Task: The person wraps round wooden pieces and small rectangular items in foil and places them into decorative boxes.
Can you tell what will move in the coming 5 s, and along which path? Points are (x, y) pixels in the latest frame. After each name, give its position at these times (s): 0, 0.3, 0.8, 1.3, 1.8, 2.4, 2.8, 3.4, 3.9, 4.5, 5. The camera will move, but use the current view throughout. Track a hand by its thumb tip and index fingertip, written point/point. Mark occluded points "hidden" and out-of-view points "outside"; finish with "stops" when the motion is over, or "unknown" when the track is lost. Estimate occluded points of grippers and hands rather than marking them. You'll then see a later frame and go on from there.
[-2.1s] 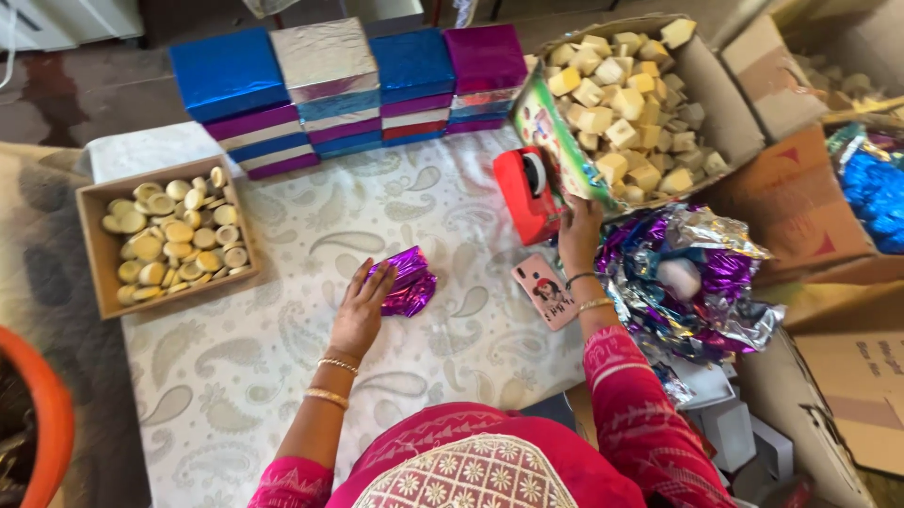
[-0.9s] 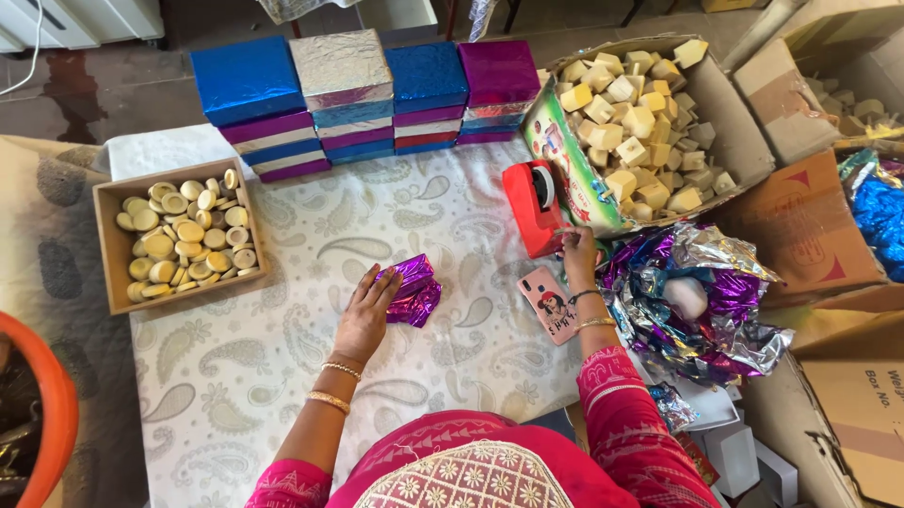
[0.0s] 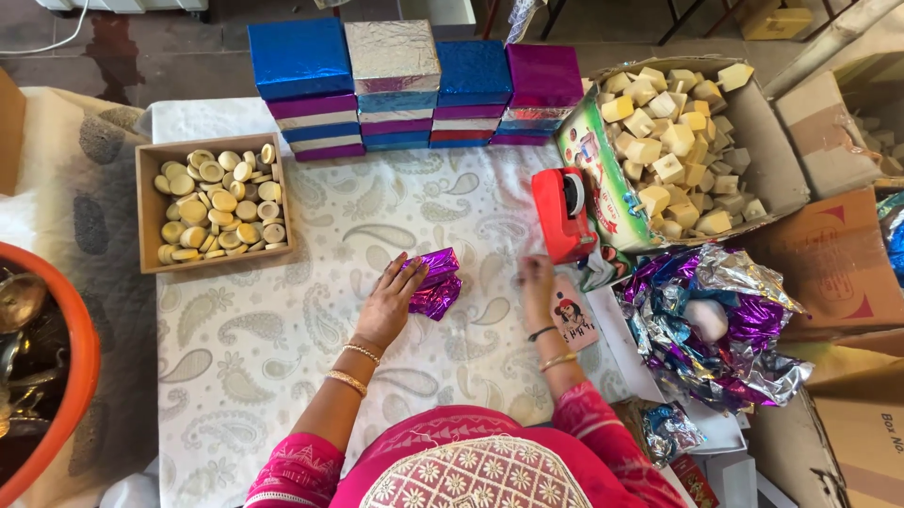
purple foil-wrapped box: (431, 277) (425, 279) (423, 279) (426, 279) (429, 277) (434, 274) (431, 249) (422, 259) (425, 255) (428, 252) (435, 249)
left hand: (404, 294)/(425, 265) (402, 294)/(421, 269) (401, 295)/(419, 270) (401, 295)/(418, 271) (405, 292)/(421, 260) (432, 280)/(429, 237) (400, 260)/(389, 246) (414, 274)/(377, 229) (424, 270)/(398, 235) (424, 256)/(408, 237) (420, 250)/(410, 240)
right hand: (525, 258)/(526, 259) (431, 263)/(436, 261) (427, 260)/(435, 257) (433, 268)/(442, 254) (451, 277)/(452, 256) (460, 334)/(465, 324) (441, 303)/(440, 284) (442, 270)/(438, 237) (450, 253)/(442, 232) (447, 245)/(444, 235) (444, 263)/(451, 222)

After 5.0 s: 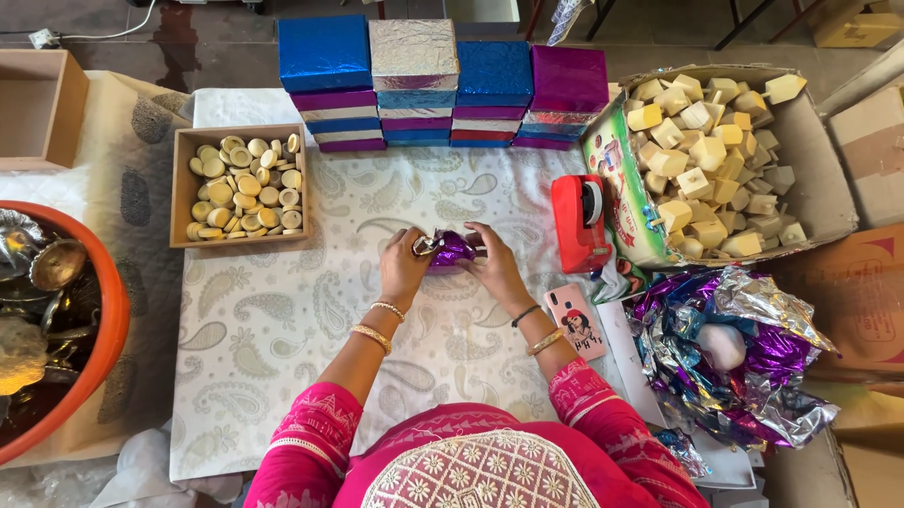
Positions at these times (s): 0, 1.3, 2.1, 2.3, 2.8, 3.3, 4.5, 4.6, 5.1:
left hand: (433, 250)/(423, 239) (445, 285)/(454, 259) (446, 282)/(453, 252) (445, 280)/(449, 246) (437, 287)/(449, 258) (439, 287)/(448, 257) (429, 265)/(407, 248) (431, 259)/(412, 246) (430, 255)/(406, 246)
right hand: (454, 264)/(464, 224) (467, 243)/(467, 222) (464, 255)/(466, 236) (462, 260)/(460, 237) (463, 258)/(460, 243) (460, 259)/(454, 251) (459, 261)/(445, 246) stops

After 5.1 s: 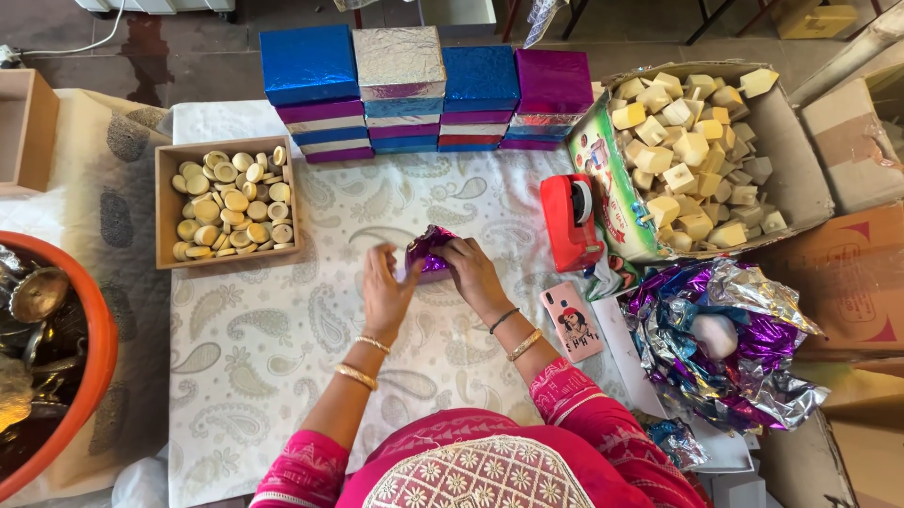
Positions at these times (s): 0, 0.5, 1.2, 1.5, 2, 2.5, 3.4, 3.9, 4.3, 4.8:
left hand: (421, 261)/(396, 253) (415, 261)/(407, 259) (416, 263)/(412, 256) (418, 271)/(418, 257) (423, 283)/(430, 262) (433, 288)/(435, 255) (432, 289)/(434, 254) (432, 293)/(437, 257) (433, 276)/(429, 252) (420, 243)/(419, 229)
right hand: (451, 265)/(434, 251) (451, 264)/(432, 250) (447, 262)/(422, 249) (449, 264)/(428, 244) (448, 252)/(446, 236) (447, 242)/(446, 229) (429, 239)/(433, 233) (451, 236)/(454, 231) (448, 241)/(451, 225) (448, 237)/(441, 226)

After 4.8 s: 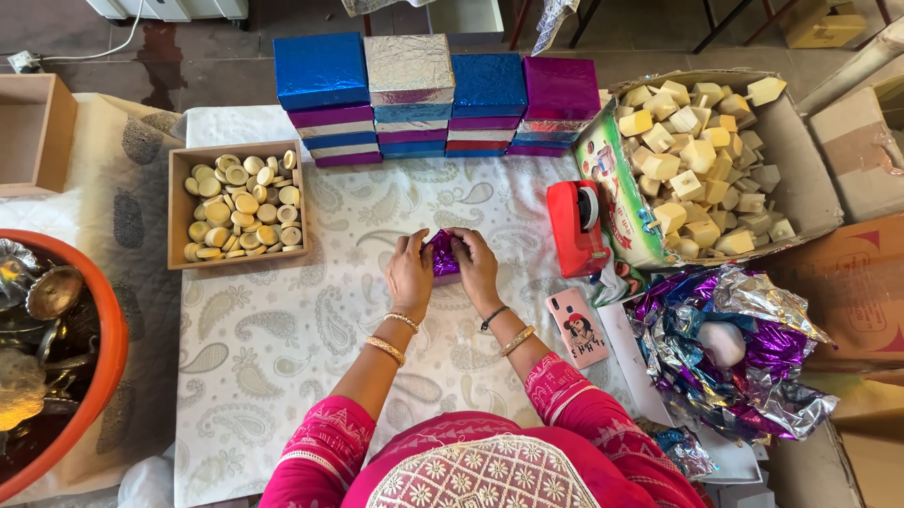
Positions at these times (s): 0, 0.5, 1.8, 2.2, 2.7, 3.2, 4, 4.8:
left hand: (426, 246)/(426, 233) (425, 247)/(430, 242) (426, 267)/(431, 262) (434, 283)/(437, 271) (423, 288)/(433, 265) (415, 289)/(443, 267) stops
right hand: (454, 241)/(448, 230) (458, 248)/(451, 241) (451, 262)/(452, 258) (455, 278)/(457, 262) (458, 280)/(453, 268) (470, 282)/(459, 266) (514, 256)/(513, 240) (602, 243)/(607, 243)

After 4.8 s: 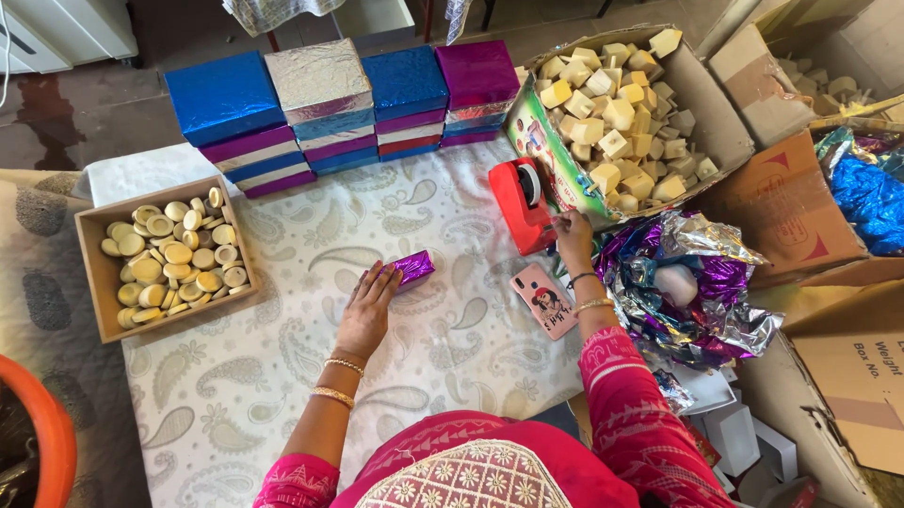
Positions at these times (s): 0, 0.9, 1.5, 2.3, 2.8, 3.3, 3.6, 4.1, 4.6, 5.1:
purple foil-wrapped box: (407, 270) (404, 276) (392, 279) (393, 276) (397, 277) (401, 277) (403, 276) (398, 278) (419, 281) (424, 282)
left hand: (379, 298)/(397, 270) (382, 300)/(399, 272) (378, 303)/(395, 276) (377, 303)/(392, 277) (379, 302)/(393, 277) (384, 302)/(395, 271) (388, 301)/(396, 270) (395, 297)/(375, 272) (434, 330)/(446, 307) (399, 300)/(386, 271)
right hand: (552, 218)/(557, 217) (530, 250)/(530, 251) (403, 272)/(408, 268) (402, 271)/(415, 260) (419, 276)/(419, 257) (411, 282)/(399, 258) (414, 281)/(401, 258) (426, 281)/(434, 244) (451, 286)/(445, 286) (473, 271)/(449, 268)

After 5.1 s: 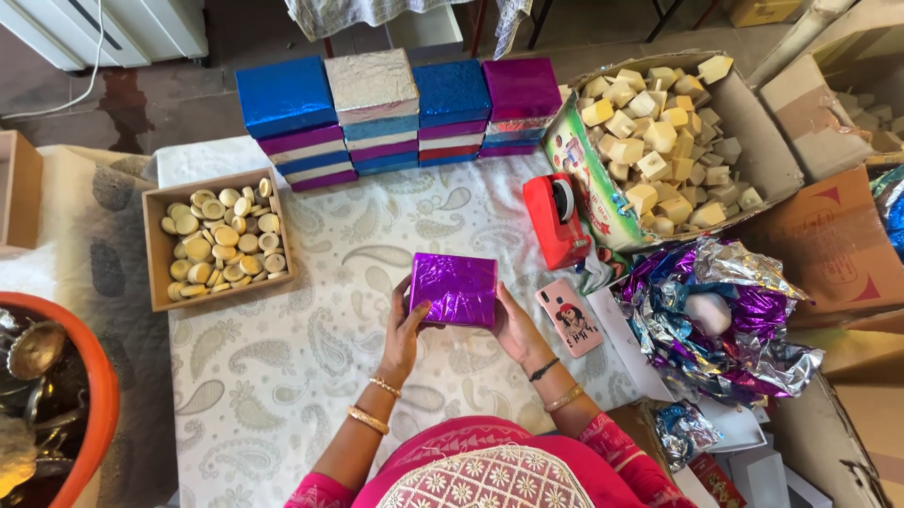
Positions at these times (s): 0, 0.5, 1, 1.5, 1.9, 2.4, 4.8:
purple foil-wrapped box: (453, 289) (470, 258) (489, 76) (462, 71) stops
left hand: (427, 304)/(417, 275) (424, 314)/(404, 283) (405, 367)/(394, 332) stops
right hand: (502, 283)/(478, 278) (504, 278)/(501, 263) (521, 98)/(520, 88) (497, 82)/(493, 83) (494, 82)/(491, 89) (515, 132)/(513, 124) unknown

